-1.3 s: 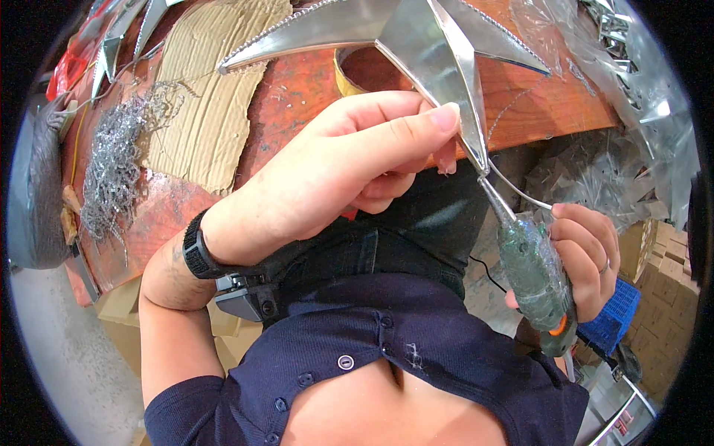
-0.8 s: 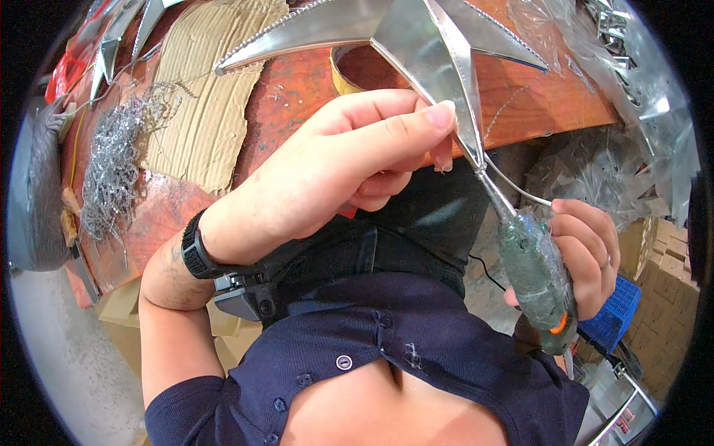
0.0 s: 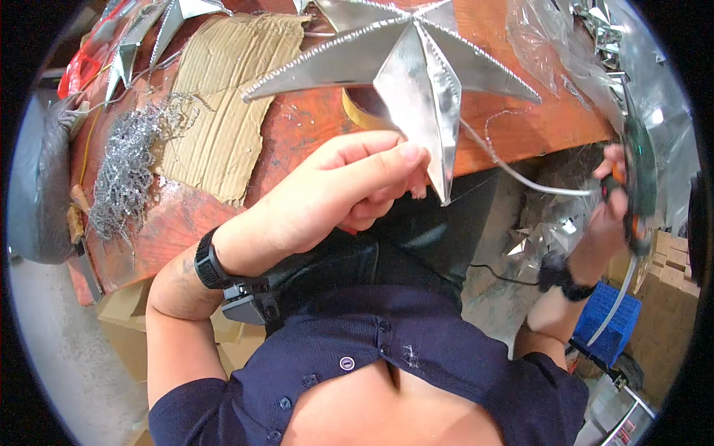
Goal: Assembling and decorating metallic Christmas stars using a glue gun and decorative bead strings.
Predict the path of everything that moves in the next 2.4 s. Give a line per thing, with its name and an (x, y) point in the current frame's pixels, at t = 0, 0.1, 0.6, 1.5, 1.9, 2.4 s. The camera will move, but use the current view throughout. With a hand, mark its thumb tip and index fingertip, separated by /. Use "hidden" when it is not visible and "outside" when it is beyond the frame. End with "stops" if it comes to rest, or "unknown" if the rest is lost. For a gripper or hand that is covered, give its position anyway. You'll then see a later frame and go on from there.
dark green glue gun: (636, 178) (612, 119) (516, 70) (544, 69) stops
left hand: (409, 148)/(413, 189) (392, 154)/(400, 204) (222, 113)/(212, 122) unknown
right hand: (609, 179)/(611, 147) (593, 126)/(606, 103) (546, 71)/(528, 48) (646, 155)/(660, 135) unknown

